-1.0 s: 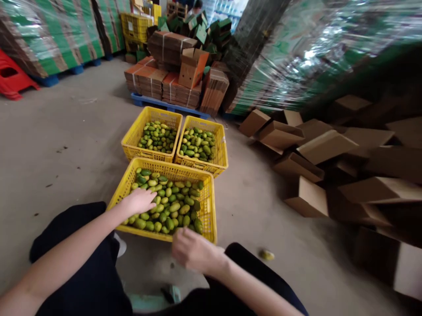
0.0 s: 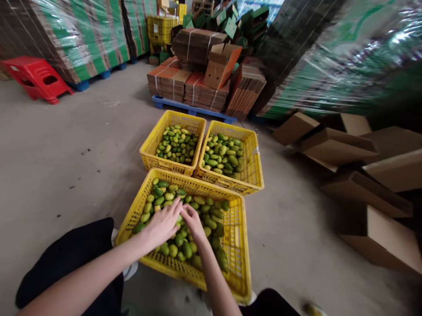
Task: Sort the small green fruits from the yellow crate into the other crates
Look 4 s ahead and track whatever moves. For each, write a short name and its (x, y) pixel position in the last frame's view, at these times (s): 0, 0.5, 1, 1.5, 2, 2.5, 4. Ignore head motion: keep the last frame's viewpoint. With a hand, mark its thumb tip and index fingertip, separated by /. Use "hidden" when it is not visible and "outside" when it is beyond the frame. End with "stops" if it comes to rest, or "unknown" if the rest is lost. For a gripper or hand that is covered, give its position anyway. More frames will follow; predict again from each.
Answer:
light green oval fruit: hidden hidden hidden (185, 200) (201, 205) (195, 208) (188, 208)
dark green oval fruit: hidden hidden hidden (227, 217) (221, 218) (216, 218) (227, 229)
left hand: (174, 225)/(181, 207) (163, 242)/(178, 231) (173, 221)/(182, 207) (190, 207)/(193, 191) (206, 226)/(206, 195) (198, 222)/(200, 197) (197, 194)/(198, 197)
right hand: (179, 208)/(178, 210) (185, 202)/(185, 196) (180, 200)/(182, 202) (225, 229)/(224, 212) (216, 225)/(223, 208) (215, 227)/(218, 205) (224, 213)/(221, 215)

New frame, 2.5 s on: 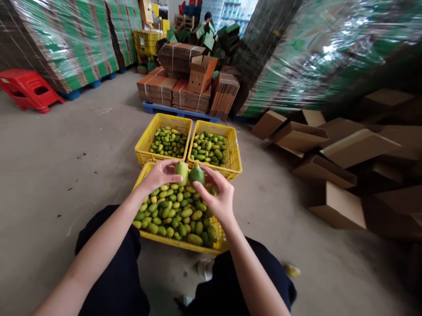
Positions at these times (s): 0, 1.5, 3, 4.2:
dark green oval fruit: (196, 176) (205, 184) (198, 178) (204, 175)
left hand: (184, 178)/(186, 167) (183, 163)/(185, 168) (181, 166)/(187, 169) (178, 167)/(182, 164)
right hand: (196, 180)/(197, 168) (201, 172)/(201, 178) (198, 173)/(200, 168) (201, 177)/(206, 165)

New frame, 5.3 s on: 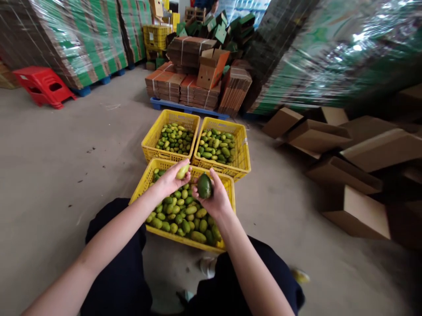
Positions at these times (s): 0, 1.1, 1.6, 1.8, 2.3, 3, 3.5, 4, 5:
light green oval fruit: (183, 172) (182, 180) (182, 184) (181, 183) (213, 176) (214, 181) (207, 179) (211, 172) (205, 182)
dark green oval fruit: (204, 186) (193, 177) (190, 169) (189, 166) (186, 157) (191, 171) (190, 169) (192, 166) (182, 174)
left hand: (187, 160)/(190, 163) (184, 167)/(188, 165) (185, 175)/(190, 171) (184, 173)/(186, 174) (189, 166)/(187, 149) (193, 163)/(198, 164) (190, 162)/(197, 159) (188, 162)/(195, 157) (178, 162)/(184, 155)
right hand: (205, 169)/(203, 177) (186, 176)/(194, 167) (177, 185)/(183, 175) (177, 184)/(182, 174) (205, 172)/(208, 171) (217, 167)/(211, 170) (208, 172)/(206, 169) (211, 170)/(213, 164) (219, 174)/(207, 166)

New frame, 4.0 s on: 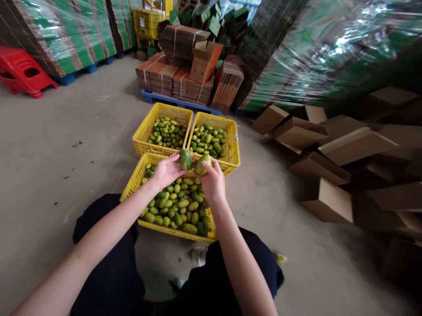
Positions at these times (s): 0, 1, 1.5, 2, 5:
light green oval fruit: (203, 165) (198, 175) (194, 179) hidden hidden
dark green oval fruit: (185, 159) (175, 167) (176, 166) (169, 166) hidden
left hand: (181, 155)/(188, 150) (171, 156)/(177, 148) (172, 157)/(177, 149) (170, 158)/(177, 151) (168, 199)/(167, 201)
right hand: (203, 162)/(205, 156) (211, 167)/(199, 159) (198, 171)/(192, 168) (180, 175)/(176, 177) (201, 201)/(203, 190)

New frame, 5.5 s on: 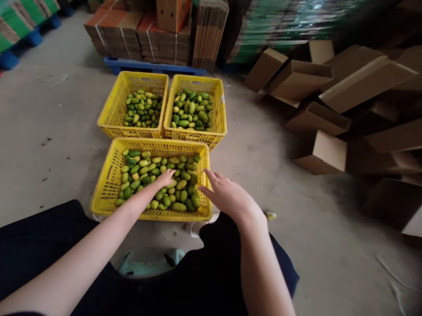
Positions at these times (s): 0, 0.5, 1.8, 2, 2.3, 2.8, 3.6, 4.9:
yellow oval fruit: hidden hidden hidden hidden hidden (167, 161) (129, 154) (141, 169)
light green oval fruit: hidden hidden hidden hidden hidden hidden (174, 160) (153, 164)
left hand: (172, 181)/(175, 172) (181, 176)/(181, 171) (179, 165)/(176, 159) (181, 168)/(176, 159) (177, 164)/(176, 159) (164, 155)/(166, 160) (144, 163)/(136, 141) (140, 149)/(153, 160)
right hand: (202, 186)/(204, 173) (202, 185)/(203, 170) (186, 206)/(181, 207) (185, 203)/(180, 206) (181, 203)/(177, 206) (189, 178)/(183, 172) (166, 171)/(178, 142) (148, 153)/(155, 157)

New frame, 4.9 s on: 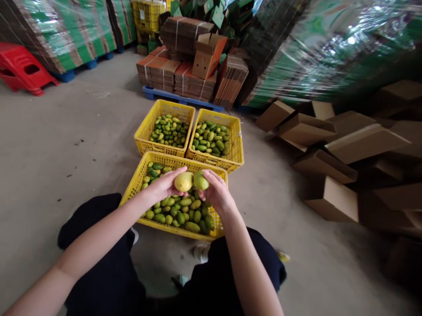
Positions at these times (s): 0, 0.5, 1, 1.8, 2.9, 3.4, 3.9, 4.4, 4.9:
yellow oval fruit: (184, 182) (191, 175) (198, 179) (213, 176) (209, 182) (206, 182) (204, 178) (201, 178) (206, 184)
light green oval fruit: (201, 180) (203, 169) (199, 168) (193, 166) (181, 170) (183, 173) (184, 172) (180, 171) (178, 171)
left hand: (189, 166)/(193, 176) (191, 166)/(192, 165) (190, 167)/(196, 163) (198, 176)/(197, 160) (180, 165)/(186, 160) (188, 164)/(191, 165) (184, 159)/(191, 162) (182, 159)/(190, 161) (178, 159)/(183, 159)
right hand: (203, 171)/(201, 174) (197, 174)/(198, 163) (191, 179)/(194, 163) (202, 176)/(209, 168) (208, 170)/(209, 168) (209, 168)/(203, 171) (210, 166)/(203, 166) (211, 165)/(201, 168) (208, 168)/(203, 166)

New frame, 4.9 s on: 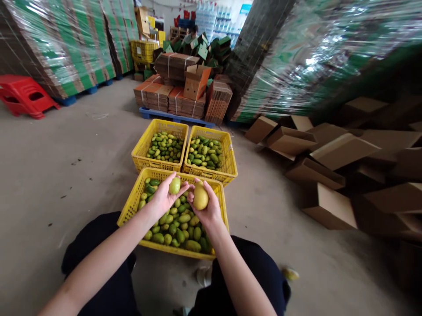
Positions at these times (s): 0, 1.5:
yellow oval fruit: (200, 197) (199, 188)
light green oval fruit: (174, 185) (187, 180)
left hand: (174, 174)/(178, 174) (188, 180)/(188, 172)

